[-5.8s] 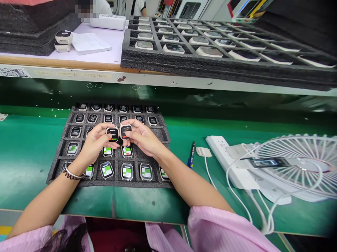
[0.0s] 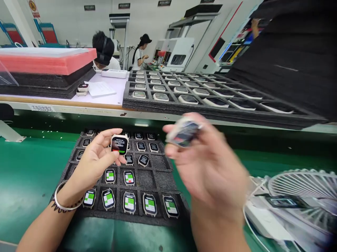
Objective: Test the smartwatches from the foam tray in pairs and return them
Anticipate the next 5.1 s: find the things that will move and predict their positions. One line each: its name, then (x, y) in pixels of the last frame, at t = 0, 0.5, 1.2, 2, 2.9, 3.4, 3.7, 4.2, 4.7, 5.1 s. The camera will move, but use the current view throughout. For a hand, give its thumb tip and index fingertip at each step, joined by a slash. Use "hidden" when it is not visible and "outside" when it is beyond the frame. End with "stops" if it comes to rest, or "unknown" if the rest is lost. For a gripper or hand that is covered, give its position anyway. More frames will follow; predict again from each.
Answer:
white smartwatch body: (119, 145) (117, 140) (122, 142) (123, 142) (115, 51) hidden (123, 75) (118, 137) (122, 143) (121, 143)
white smartwatch body: (184, 133) (135, 141) (138, 142) (138, 142) (146, 61) outside (156, 76) (134, 138) (136, 143) (135, 143)
left hand: (121, 150)/(121, 131) (125, 148)/(119, 129) (127, 152)/(123, 131) (124, 148)/(122, 130) (120, 73)/(115, 29) (144, 24)/outside (141, 97)/(125, 49) (125, 142)/(119, 126) (127, 146)/(123, 133) (125, 148)/(123, 133)
right hand: (185, 128)/(170, 122) (135, 151)/(132, 132) (134, 147)/(133, 133) (133, 149)/(133, 133) (157, 38)/(145, 43) (176, 2)/outside (155, 97)/(152, 55) (135, 142)/(132, 128) (134, 145)/(133, 134) (134, 149)/(133, 135)

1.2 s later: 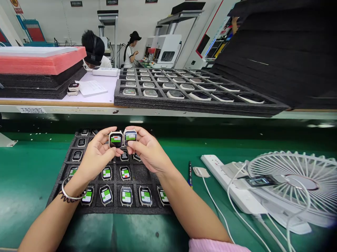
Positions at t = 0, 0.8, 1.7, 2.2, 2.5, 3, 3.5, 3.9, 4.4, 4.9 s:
white smartwatch body: (116, 139) (117, 139) (100, 49) hidden (109, 71) (111, 137) (116, 142) (116, 142) (130, 152) (141, 161)
white smartwatch body: (131, 138) (131, 138) (132, 61) outside (140, 74) (127, 135) (129, 139) (129, 139) (141, 151) (152, 161)
left hand: (121, 148)/(116, 129) (118, 145)/(115, 127) (107, 72)/(100, 30) (124, 27)/outside (128, 94)/(110, 49) (119, 139)/(112, 124) (120, 143)/(117, 130) (119, 145)/(116, 130) unknown
right hand: (127, 143)/(126, 130) (126, 145)/(126, 130) (139, 39)/(130, 43) (148, 8)/outside (140, 94)/(136, 55) (128, 138)/(124, 125) (127, 141)/(126, 131) (128, 145)/(126, 132) unknown

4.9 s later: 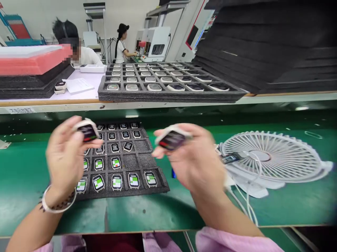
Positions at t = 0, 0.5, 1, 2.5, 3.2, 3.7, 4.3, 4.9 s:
white smartwatch body: (127, 150) (137, 156) (134, 160) (130, 161) stops
white smartwatch body: (138, 150) (148, 157) (145, 159) hidden hidden hidden hidden hidden
white smartwatch body: (98, 165) (98, 165) hidden (99, 135) (102, 138) stops
white smartwatch body: (116, 163) (116, 163) (116, 163) (112, 135) stops

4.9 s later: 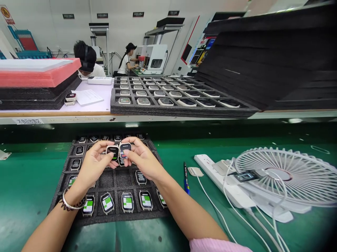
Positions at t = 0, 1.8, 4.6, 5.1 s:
white smartwatch body: (112, 153) (73, 171) hidden (107, 143)
white smartwatch body: (125, 150) (182, 168) hidden hidden
left hand: (116, 152)/(112, 145) (97, 178)/(80, 138) unknown
right hand: (123, 152)/(122, 144) (173, 188)/(159, 146) unknown

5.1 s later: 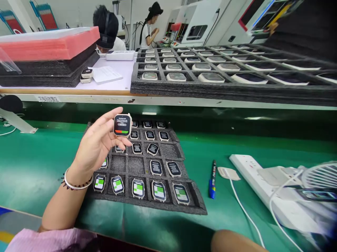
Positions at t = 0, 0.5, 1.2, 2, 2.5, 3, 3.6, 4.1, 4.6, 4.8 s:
white smartwatch body: (123, 125) (127, 128) (133, 130) (134, 130) (133, 127) outside hidden (124, 106) (125, 135) (127, 134)
white smartwatch body: hidden hidden (155, 131) (154, 131) (153, 126) outside hidden (146, 104) (139, 133) (140, 134)
left hand: (116, 118)/(123, 109) (131, 135)/(127, 113) (137, 137)/(133, 118) (135, 135)/(133, 117) (136, 131)/(133, 108) (140, 17)/outside unknown

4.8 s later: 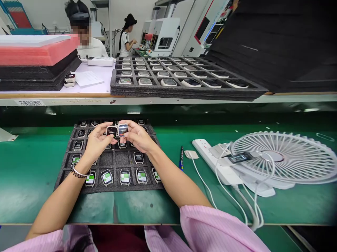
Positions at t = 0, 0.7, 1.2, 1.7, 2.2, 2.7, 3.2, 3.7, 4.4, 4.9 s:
white smartwatch body: (112, 132) (94, 122) (83, 128) (72, 133) (109, 153) (109, 158) hidden hidden (107, 156) (107, 156)
white smartwatch body: (123, 130) (140, 120) (156, 124) (180, 130) (125, 152) (123, 158) hidden hidden (121, 155) (121, 155)
white smartwatch body: (76, 160) (76, 160) (76, 160) (76, 160) (76, 160) (76, 160) (77, 160) (74, 153) (104, 123) (107, 125)
white smartwatch body: (92, 160) (92, 160) (92, 160) (92, 160) (92, 160) (92, 159) (92, 159) (93, 151) (120, 124) (122, 124)
left hand: (117, 135)/(112, 124) (94, 130)/(91, 115) unknown
right hand: (122, 134)/(120, 123) (142, 126)/(138, 116) unknown

